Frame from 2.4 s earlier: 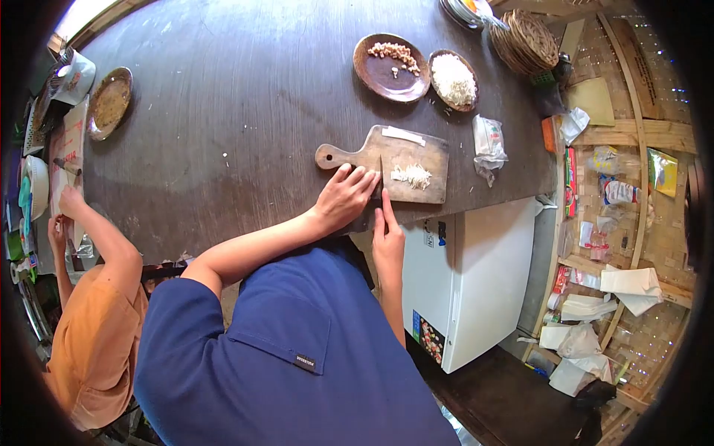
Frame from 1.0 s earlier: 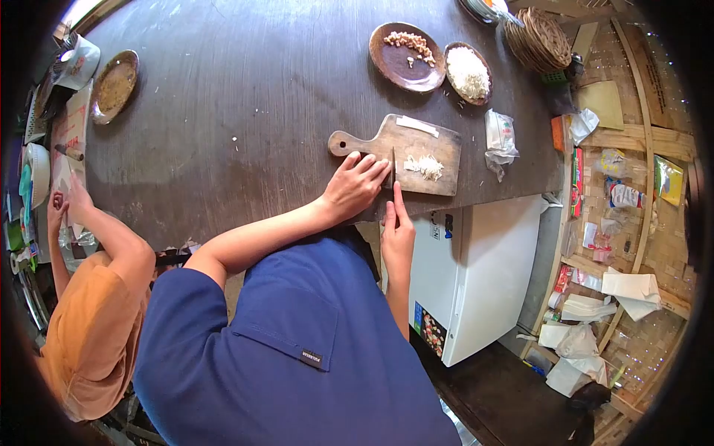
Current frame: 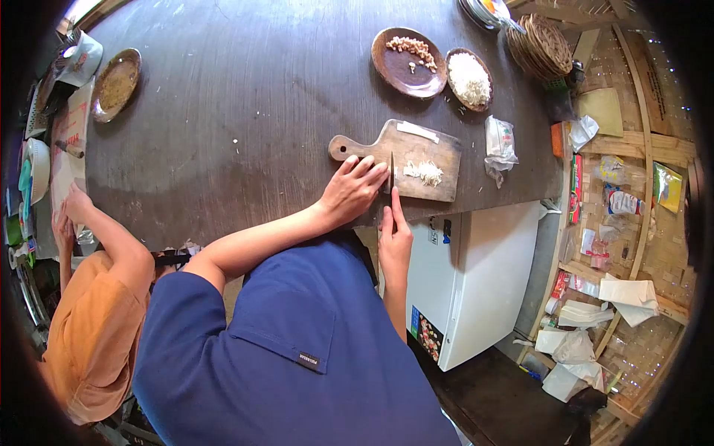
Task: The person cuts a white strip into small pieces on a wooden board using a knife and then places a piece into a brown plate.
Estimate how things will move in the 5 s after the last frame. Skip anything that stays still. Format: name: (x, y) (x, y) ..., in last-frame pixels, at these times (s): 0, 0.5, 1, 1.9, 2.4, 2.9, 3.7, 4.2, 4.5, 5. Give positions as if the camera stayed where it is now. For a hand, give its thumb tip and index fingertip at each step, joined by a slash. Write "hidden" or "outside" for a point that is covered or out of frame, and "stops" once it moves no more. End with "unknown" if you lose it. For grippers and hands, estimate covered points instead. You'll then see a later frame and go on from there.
small kitchen knife: (393, 175) (390, 184) (390, 176) (389, 179) (393, 182) (389, 175) (390, 182) (392, 186) (389, 186) (389, 194)
left hand: (375, 189)/(386, 170) (374, 188)/(385, 170) (374, 189)/(383, 171) (374, 189)/(383, 172) (371, 183)/(383, 170) (372, 185)/(383, 169) (371, 180)/(380, 171) (372, 180)/(380, 170) (372, 180)/(381, 170) (373, 174)/(382, 158)
right hand: (385, 211)/(392, 194) (384, 217)/(393, 196) (386, 212)/(394, 192) (381, 215)/(390, 196) (385, 220)/(393, 199) (383, 213)/(390, 194) (384, 218)/(393, 198) (384, 222)/(393, 200) (384, 222)/(391, 202) (389, 232)/(396, 211)

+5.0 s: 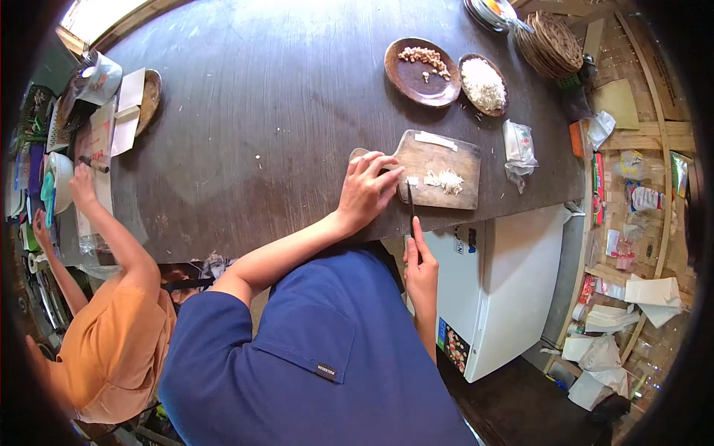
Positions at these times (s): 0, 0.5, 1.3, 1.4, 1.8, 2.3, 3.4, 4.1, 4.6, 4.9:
small kitchen knife: (411, 204) (418, 194) (442, 200) (438, 197) (426, 194) (437, 192) (439, 197) (434, 202) (427, 192) (432, 201)
flat white food strip: (435, 139) (437, 140) (410, 157) (407, 155) (409, 154) (419, 177) (419, 181) (411, 185) (400, 188) (402, 187)
left hand: (394, 185)/(401, 169) (420, 145)/(421, 130) (401, 164)/(402, 156) (393, 161)/(394, 154) (403, 164)/(406, 151) (409, 188)/(414, 176) (415, 205)/(419, 183) (404, 200)/(418, 183) (402, 208)/(418, 182) (405, 207)/(418, 182)
right hand: (411, 242)/(418, 221) (419, 225)/(422, 203) (436, 229)/(441, 212) (433, 227)/(438, 209) (425, 227)/(430, 206) (440, 225)/(445, 200) (443, 233)/(445, 205) (441, 239)/(440, 213) (431, 231)/(432, 204) (436, 241)/(437, 214)

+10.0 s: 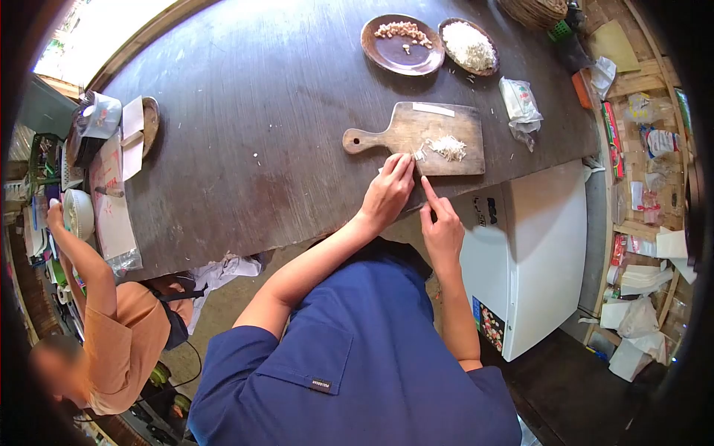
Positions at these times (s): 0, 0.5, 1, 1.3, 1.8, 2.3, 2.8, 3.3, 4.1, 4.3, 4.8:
small kitchen knife: (417, 166) (417, 164) (416, 166) (415, 157) (426, 161) (439, 167) (437, 172) (432, 169) (429, 165) stops
flat white food strip: (396, 165) (397, 165) (397, 165) (401, 161) (409, 155) (422, 164) (425, 161) (411, 162) stops
left hand: (409, 181)/(410, 158) (409, 180)/(411, 158) (409, 177)/(410, 158) (410, 178)/(413, 160) (408, 163)/(411, 154) (419, 171)/(427, 160) (417, 175)/(430, 159) (417, 188)/(423, 158) (417, 190)/(419, 163) stops
right hand: (426, 205)/(424, 177) (426, 203)/(424, 176) (424, 205)/(423, 178) (424, 197)/(424, 170) (437, 198)/(437, 172) (438, 205)/(443, 180) (437, 213)/(440, 185) (432, 209)/(435, 181) (432, 207)/(435, 178) stops

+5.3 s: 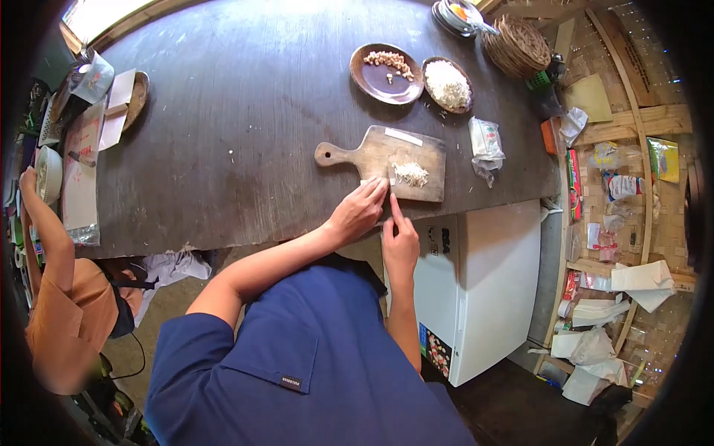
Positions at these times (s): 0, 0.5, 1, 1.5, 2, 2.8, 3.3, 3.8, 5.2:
small kitchen knife: (390, 182) (390, 189) (390, 189) (390, 183) (390, 190) (401, 181) (411, 187) (397, 197) (390, 185)
left hand: (376, 210)/(384, 184) (377, 208)/(384, 183) (377, 208)/(385, 183) (376, 203)/(385, 183) (375, 202)/(382, 180) (375, 204)/(384, 182) (376, 194)/(383, 182) (371, 199)/(388, 184) (374, 203)/(383, 183)
right hand: (388, 222)/(394, 195) (388, 227)/(393, 201) (388, 225)/(394, 199) (390, 221)/(394, 196) (390, 226)/(394, 200) (404, 218)/(405, 191) (419, 222)/(418, 199) (404, 234)/(404, 208) (395, 222)/(396, 196)

